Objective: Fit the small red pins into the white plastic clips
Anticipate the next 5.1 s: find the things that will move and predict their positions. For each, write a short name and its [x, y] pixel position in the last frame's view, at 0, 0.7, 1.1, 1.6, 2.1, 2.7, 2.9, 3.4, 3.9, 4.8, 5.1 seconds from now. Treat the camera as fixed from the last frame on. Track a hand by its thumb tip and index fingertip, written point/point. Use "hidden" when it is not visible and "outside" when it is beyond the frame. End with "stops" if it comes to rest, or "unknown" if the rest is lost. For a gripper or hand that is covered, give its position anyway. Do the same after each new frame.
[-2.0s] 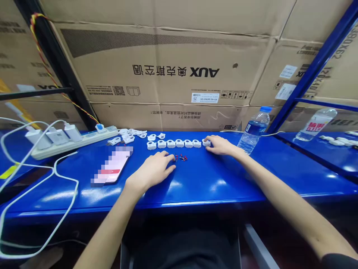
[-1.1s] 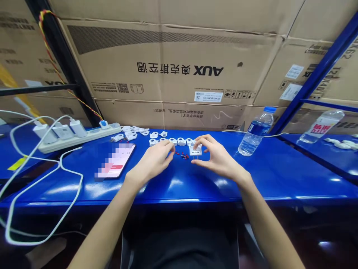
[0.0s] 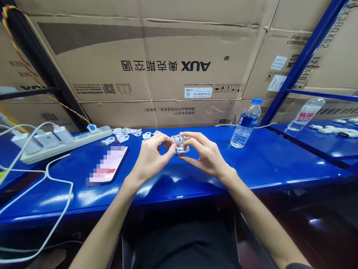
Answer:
white plastic clip: [181, 146] [182, 145] [182, 144] [191, 141] [201, 138] stops
white plastic clip: [192, 139] [192, 139] [192, 139] [192, 139] [192, 139] [192, 139] [192, 139] [193, 140] [184, 144] [182, 150] [182, 150]
small red pin: hidden hidden hidden hidden hidden hidden hidden [173, 160] [173, 151] [179, 147] [179, 148]
left hand: [175, 144]/[176, 147] [178, 145]/[175, 149] [176, 139]/[173, 144] [176, 155]/[177, 151] [175, 161]/[178, 157] [169, 159]/[170, 158] [169, 159]/[172, 159] [170, 161]/[172, 162] [169, 150]/[172, 151] [177, 149]/[179, 150] [178, 150]/[179, 152]
right hand: [181, 156]/[182, 149] [180, 156]/[182, 149] [180, 156]/[184, 149] [188, 152]/[191, 144] [199, 142]/[202, 138] [201, 144]/[203, 139] [197, 144]/[197, 135] [193, 147]/[193, 142] [186, 156]/[185, 145] [182, 163]/[183, 153] [182, 164]/[183, 154]

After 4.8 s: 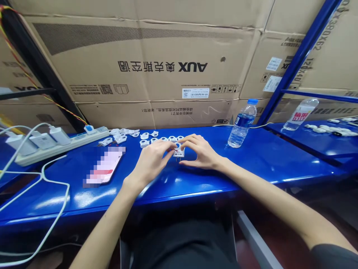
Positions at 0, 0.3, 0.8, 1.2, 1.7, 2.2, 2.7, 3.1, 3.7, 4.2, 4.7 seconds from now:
white plastic clip: [179, 150] [179, 150] [179, 150] [179, 150] [180, 150] [187, 138] stops
white plastic clip: [180, 138] [180, 138] [180, 138] [180, 138] [180, 138] [180, 138] [180, 138] [180, 138] [181, 141] [179, 153] [181, 155]
left hand: [174, 149]/[177, 150] [175, 150]/[176, 152] [175, 149]/[176, 151] [175, 149]/[176, 152] [175, 148]/[177, 147] [174, 155]/[175, 148] [173, 163]/[178, 155] [173, 163]/[178, 155] [171, 160]/[172, 161] [169, 160]/[167, 165] [168, 158]/[169, 161]
right hand: [179, 163]/[180, 153] [179, 164]/[181, 154] [180, 163]/[181, 153] [180, 163]/[181, 153] [180, 162]/[181, 153] [187, 148]/[189, 142] [192, 144]/[191, 138] [192, 143]/[191, 139] [185, 150]/[182, 144] [185, 160]/[180, 154] [184, 164]/[179, 153]

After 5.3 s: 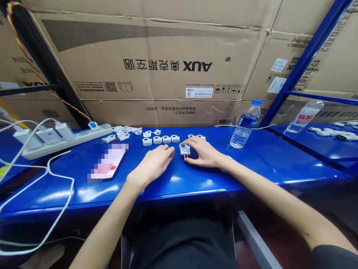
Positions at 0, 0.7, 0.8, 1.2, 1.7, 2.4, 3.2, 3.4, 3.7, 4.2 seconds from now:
white plastic clip: [185, 149] [183, 145] [183, 145] [182, 146] [182, 146] [183, 145] [185, 136] [185, 134] [184, 137] [184, 137]
left hand: [169, 156]/[172, 159] [176, 147]/[178, 149] [176, 147]/[179, 148] [176, 146]/[179, 148] [177, 145]/[179, 147] [178, 145]/[181, 144] [176, 142]/[177, 139] [175, 153]/[176, 149] [171, 155]/[173, 152] [170, 158]/[173, 152]
right hand: [185, 159]/[180, 147] [183, 156]/[178, 135] [182, 156]/[178, 135] [181, 157]/[178, 135] [181, 156]/[178, 137] [182, 155]/[180, 141] [184, 146]/[185, 139] [184, 140]/[185, 135] [183, 140]/[186, 138] [185, 141]/[186, 139]

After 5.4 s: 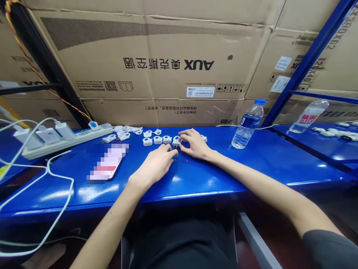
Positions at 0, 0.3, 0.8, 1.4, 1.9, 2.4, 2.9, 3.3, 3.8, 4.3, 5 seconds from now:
left hand: [171, 158]/[176, 156] [171, 158]/[174, 162] [172, 153]/[175, 156] [174, 147]/[175, 148] [171, 141]/[176, 141] [172, 140]/[173, 142] [172, 142]/[174, 144] [173, 141]/[174, 143] [175, 154]/[175, 151] [175, 161]/[175, 154] [170, 159]/[174, 154]
right hand: [180, 145]/[179, 143] [185, 144]/[183, 143] [186, 145]/[183, 142] [185, 147]/[182, 144] [184, 148]/[181, 146] [184, 146]/[181, 146] [184, 146]/[180, 146] [182, 146]/[180, 146] [180, 138]/[180, 137] [181, 140]/[180, 139] [174, 140]/[170, 135]

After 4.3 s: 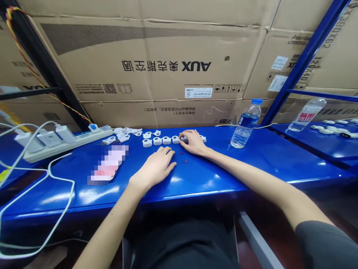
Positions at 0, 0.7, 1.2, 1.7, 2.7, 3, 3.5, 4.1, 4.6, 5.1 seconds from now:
white plastic clip: [167, 140] [167, 140] [165, 135] [179, 143] [177, 140] [178, 143] stops
left hand: [175, 162]/[174, 155] [169, 159]/[174, 154] [166, 159]/[176, 148] [166, 158]/[174, 159] [164, 157]/[166, 157] [166, 157]/[168, 160] [165, 151]/[170, 152] [172, 145]/[175, 146] stops
right hand: [180, 141]/[179, 140] [173, 140]/[169, 136] [171, 139]/[169, 137] [187, 148]/[182, 147] [184, 145]/[181, 144] [183, 148]/[180, 147] stops

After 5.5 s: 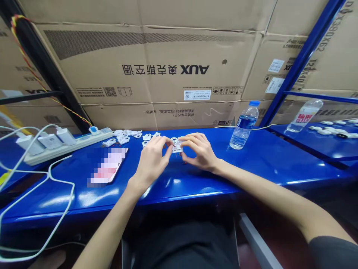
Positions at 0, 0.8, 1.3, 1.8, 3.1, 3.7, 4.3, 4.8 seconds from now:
white plastic clip: [177, 146] [175, 141] [167, 141] [166, 142] [166, 142] [166, 142] [166, 142] hidden
white plastic clip: [156, 143] [156, 143] [156, 143] [156, 143] [175, 138] [175, 136] [173, 140] [173, 139]
left hand: [171, 145]/[172, 147] [164, 142]/[167, 141] [166, 161]/[165, 158] [166, 160]/[164, 158] [176, 164]/[178, 165] [176, 163]/[179, 161] [171, 162]/[175, 164] [169, 150]/[171, 150]
right hand: [182, 150]/[180, 149] [179, 145]/[176, 143] [169, 141]/[169, 140] [166, 140]/[164, 137] [180, 145]/[177, 143] [181, 142]/[177, 141] [178, 146]/[175, 144] [179, 145]/[175, 143]

